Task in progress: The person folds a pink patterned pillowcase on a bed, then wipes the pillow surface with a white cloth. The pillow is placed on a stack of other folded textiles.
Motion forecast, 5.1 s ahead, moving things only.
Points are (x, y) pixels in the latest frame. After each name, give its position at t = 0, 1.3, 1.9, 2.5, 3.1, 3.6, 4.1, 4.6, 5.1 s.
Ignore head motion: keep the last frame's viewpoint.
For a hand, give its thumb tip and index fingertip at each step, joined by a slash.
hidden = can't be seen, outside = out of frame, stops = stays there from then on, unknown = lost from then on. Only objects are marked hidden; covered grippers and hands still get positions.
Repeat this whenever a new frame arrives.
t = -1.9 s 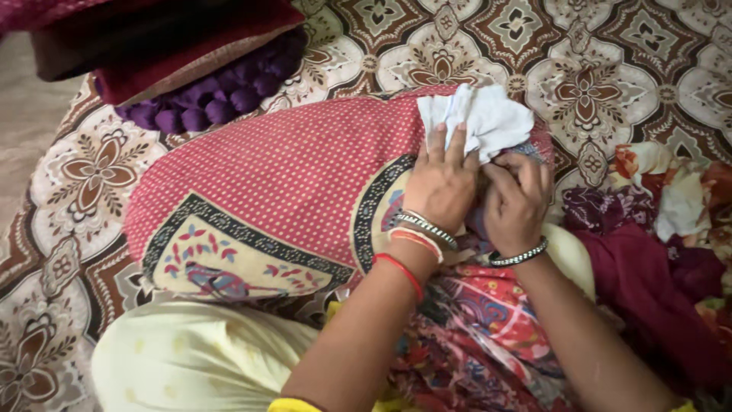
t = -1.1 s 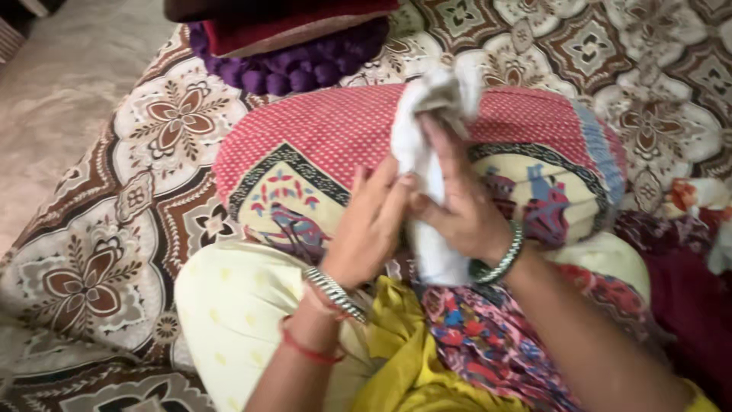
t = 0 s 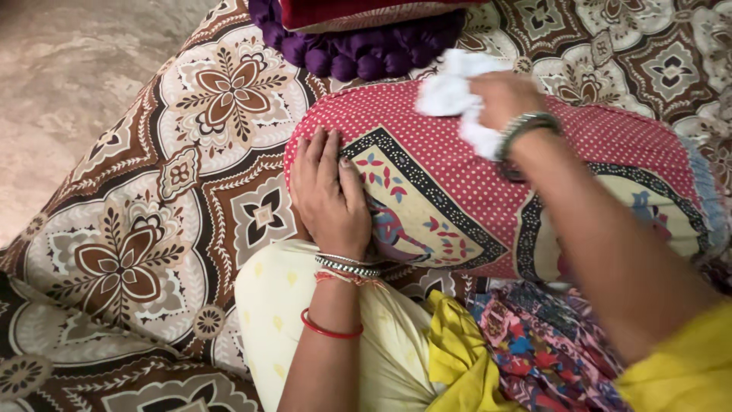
white cloth: (463, 97) (711, 166) (436, 90) (638, 125) outside (556, 158) (689, 203) (473, 174) (415, 157)
left hand: (343, 164)/(333, 133) (720, 219)/(718, 169) (440, 119)/(418, 102) (684, 149)/(656, 126) outside (543, 215)/(539, 171) (676, 248)/(666, 223) (407, 226)/(411, 193) (431, 230)/(422, 192)
right hand: (488, 103)/(473, 87) (725, 217)/(720, 212) (442, 115)/(429, 106) (651, 158)/(644, 149) outside (561, 212)/(552, 199) (685, 247)/(690, 225) (436, 224)/(434, 197) (438, 224)/(425, 210)

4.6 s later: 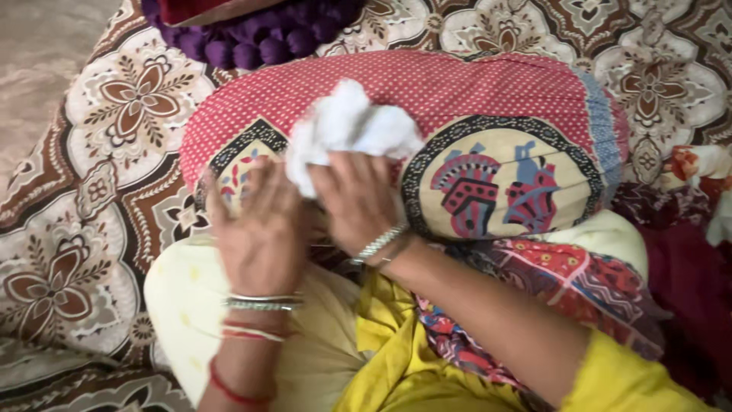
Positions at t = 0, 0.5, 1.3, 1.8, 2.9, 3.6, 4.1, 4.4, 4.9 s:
white cloth: (347, 135) (289, 128) (420, 89) (315, 59) (282, 51) (425, 50) (539, 57) (488, 59) (298, 67)
left hand: (292, 197)/(289, 164) (318, 198)/(298, 161) (373, 141)/(371, 115) (312, 102)/(314, 91) (262, 90)/(256, 90) (448, 117)/(452, 81) (574, 90)/(568, 89) (495, 84)/(493, 84) (280, 93)/(281, 88)
right hand: (319, 191)/(311, 164) (330, 192)/(311, 179) (402, 138)/(393, 130) (348, 102)/(331, 100) (287, 58)/(284, 66) (477, 77)/(468, 69) (572, 103)/(571, 91) (495, 91)/(492, 89) (309, 108)/(305, 104)

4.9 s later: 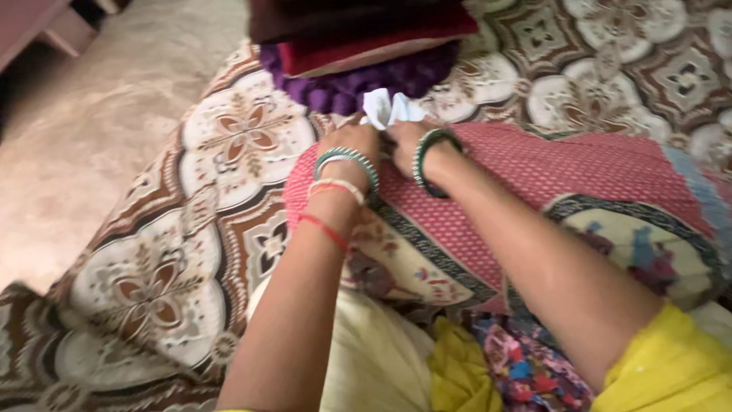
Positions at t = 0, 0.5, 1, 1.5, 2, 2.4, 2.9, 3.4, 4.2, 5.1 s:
white cloth: (389, 110) (343, 131) (593, 140) (553, 198) (724, 188) (580, 193) (639, 171) (557, 200) (569, 129) (534, 136)
pink patterned bolster pillow: (503, 217) (503, 217) (503, 217) (503, 217) (503, 217) (503, 217) (503, 217) (503, 217) (490, 192) (466, 211)
left hand: (370, 133)/(370, 128) (340, 168)/(339, 171) (581, 233)/(596, 186) (528, 224)/(525, 177) (519, 218)/(510, 170) (521, 213)/(520, 168) (513, 213)/(514, 167) (504, 214)/(506, 175) (531, 156)/(518, 117) (462, 132)/(459, 121)
right hand: (392, 149)/(386, 143) (365, 159)/(348, 153) (620, 204)/(601, 182) (515, 229)/(520, 208) outside (540, 223)/(550, 186) (674, 168)/(682, 149) (604, 191)/(598, 192) (546, 138)/(548, 115) (505, 139)/(528, 133)

